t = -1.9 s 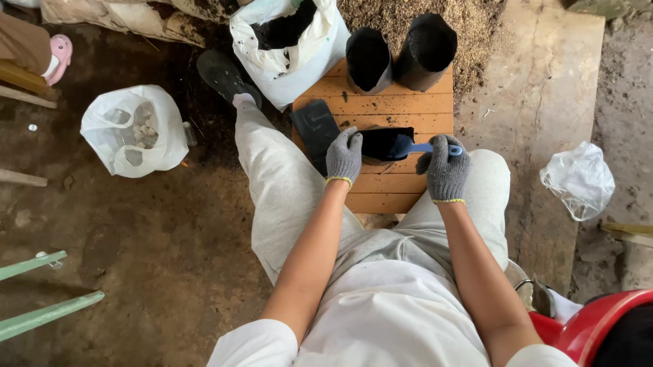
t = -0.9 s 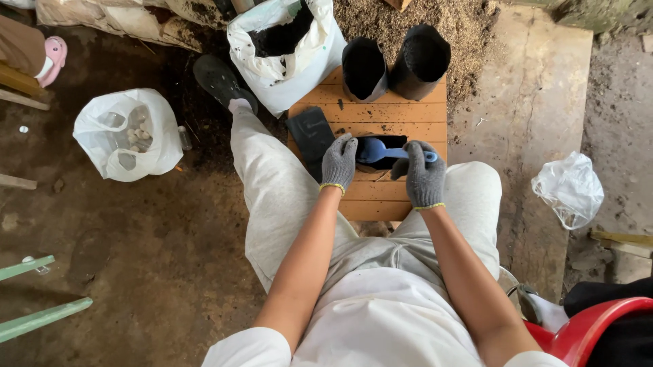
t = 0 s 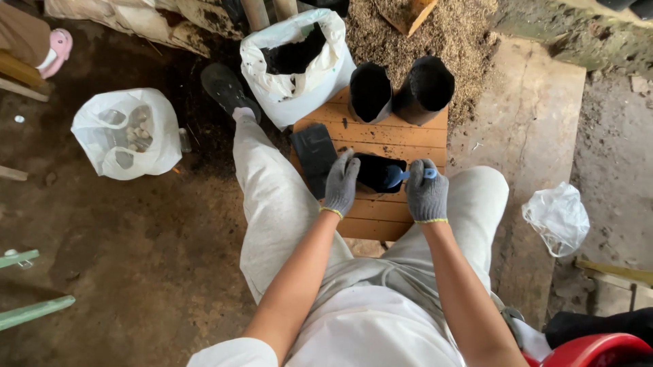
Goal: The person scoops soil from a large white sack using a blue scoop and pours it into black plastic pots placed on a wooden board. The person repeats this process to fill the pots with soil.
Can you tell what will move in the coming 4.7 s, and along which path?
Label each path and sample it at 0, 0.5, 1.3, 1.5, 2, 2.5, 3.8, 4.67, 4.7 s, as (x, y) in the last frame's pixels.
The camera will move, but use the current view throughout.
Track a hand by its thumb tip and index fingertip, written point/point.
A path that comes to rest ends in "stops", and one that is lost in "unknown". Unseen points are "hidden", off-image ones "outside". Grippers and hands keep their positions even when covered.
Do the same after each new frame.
blue plastic scoop: (407, 175) (415, 166) (402, 153) (397, 154) (405, 159) (402, 156) (393, 154) (399, 158) (399, 156)
black plastic grow pot: (377, 173) (378, 173) (377, 152) (374, 151) (378, 152) (377, 150) (375, 154) stops
left hand: (357, 156)/(352, 150) (373, 165)/(359, 149) (349, 151)/(331, 149) (364, 154)/(345, 152) (353, 157)/(351, 150) (353, 155)/(350, 148) (349, 146)/(348, 138) stops
right hand: (419, 158)/(412, 176) (431, 144)/(424, 161) (407, 135)/(405, 157) (408, 136)/(405, 156) (405, 150)/(405, 162) (399, 152)/(399, 160) (403, 142)/(397, 156) (408, 138)/(407, 156) (406, 139)/(406, 156)

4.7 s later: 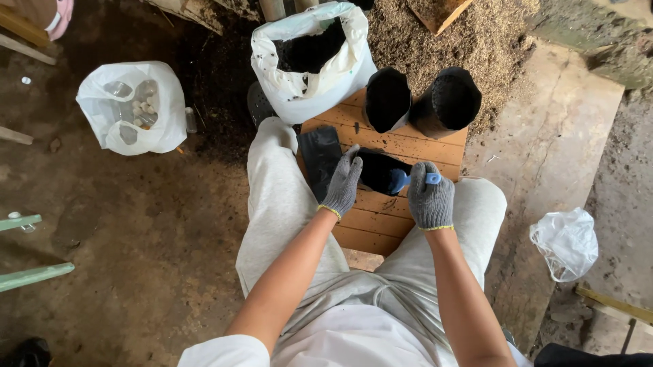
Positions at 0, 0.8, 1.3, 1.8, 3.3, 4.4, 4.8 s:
blue plastic scoop: (410, 179) (399, 178) (392, 173) (391, 166) (405, 128) (327, 28) (304, 26)
left hand: (359, 156)/(358, 144) (359, 156)/(359, 145) (357, 155)/(358, 145) (356, 154)/(359, 145) (318, 125)/(315, 118) (308, 88)/(274, 70) (307, 87)/(273, 69)
right hand: (420, 163)/(418, 179) (393, 179)/(396, 185) (393, 187)/(387, 175) (389, 173)/(385, 165) (425, 123)/(412, 122) (318, 14)/(326, 35) (294, 21)/(308, 33)

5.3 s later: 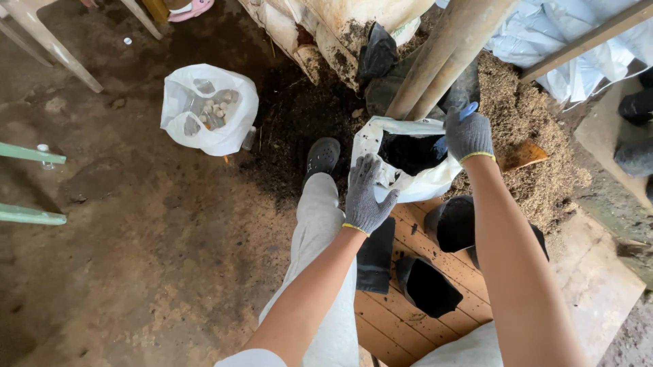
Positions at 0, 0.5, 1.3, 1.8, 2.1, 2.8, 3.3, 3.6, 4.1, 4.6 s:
blue plastic scoop: (454, 124) (462, 144) (426, 155) (453, 144) (445, 148) (451, 129) (456, 128) (454, 143) (455, 152) (447, 151)
right hand: (442, 110)/(447, 131) (465, 125)/(459, 140) (417, 148)/(416, 153) (449, 124)/(449, 144) (452, 129)/(443, 143) (450, 103)/(449, 118) (455, 116)/(460, 127) (456, 123)/(454, 138) (463, 132)/(451, 147) (445, 137)/(434, 152)

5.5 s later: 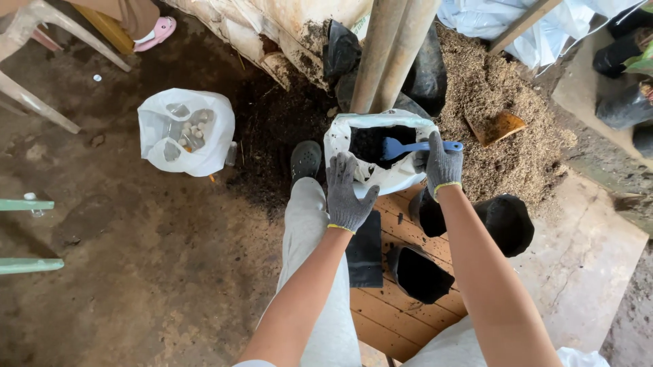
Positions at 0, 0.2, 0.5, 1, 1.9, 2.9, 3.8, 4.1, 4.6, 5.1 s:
blue plastic scoop: (418, 147) (417, 149) (425, 145) (430, 146) (455, 157) (454, 325) (466, 323) stops
left hand: (379, 186)/(353, 156) (380, 186)/(353, 155) (379, 188)/(353, 158) (381, 170)/(361, 141) (353, 141)/(366, 128) (402, 273)/(404, 258) (399, 272)/(396, 254) (398, 275)/(398, 259) (398, 276)/(401, 265) (400, 277)/(401, 266)
right hand: (423, 132)/(419, 145) (425, 132)/(420, 145) (434, 129)/(429, 143) (440, 131)/(433, 139) (488, 144)/(472, 148) (452, 329)/(451, 318) (470, 316)/(459, 312) (469, 310)/(460, 308) (467, 310)/(458, 305) (478, 315)/(468, 311)

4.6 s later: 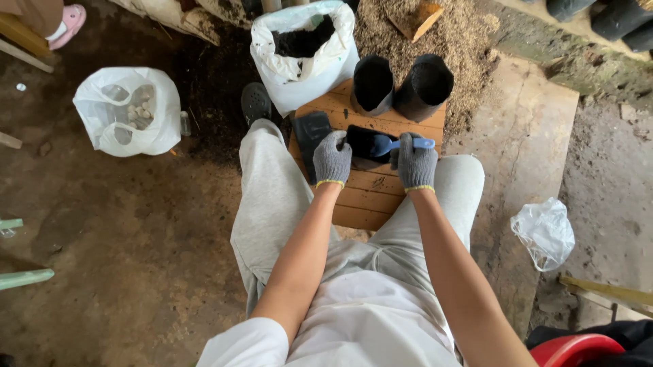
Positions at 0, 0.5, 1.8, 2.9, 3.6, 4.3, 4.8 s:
blue plastic scoop: (400, 144) (404, 146) (403, 141) (319, 17) (329, 36) (346, 21) (366, 32)
left hand: (345, 143)/(346, 133) (348, 144)/(347, 134) (308, 90)/(295, 83) (288, 65)/(267, 34) (295, 66)/(278, 29) (261, 7)/(263, 11) (274, 27)/(290, 25)
right hand: (398, 134)/(394, 138) (409, 136)/(403, 141) (405, 134)/(402, 140) outside/(319, 11) (334, 20)/(327, 29) (360, 4)/(350, 14) (385, 16)/(372, 24)

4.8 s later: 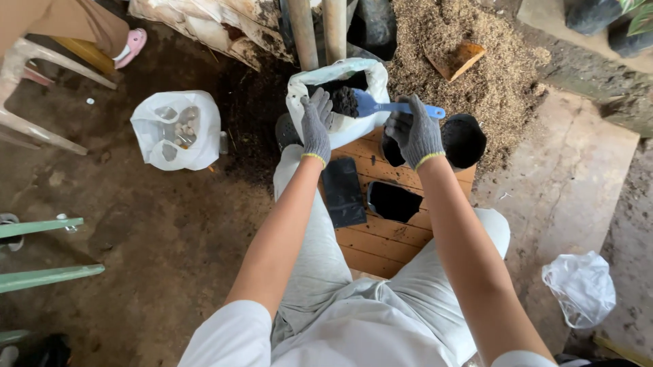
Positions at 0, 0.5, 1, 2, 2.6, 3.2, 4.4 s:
blue plastic scoop: (390, 106) (426, 194) (415, 212) (415, 211) (418, 206) (403, 203) (421, 215)
left hand: (303, 96)/(319, 89) (340, 163)/(355, 153) (352, 179)/(365, 170) (364, 178)/(372, 167) (366, 178)/(368, 169) (362, 179)/(364, 172) (379, 198)/(373, 186)
right hand: (410, 95)/(397, 99) (449, 188)/(436, 189) (409, 209)/(406, 207) (419, 206)/(413, 209) (419, 197)/(411, 203) (407, 197)/(401, 200) (421, 207)/(415, 209)

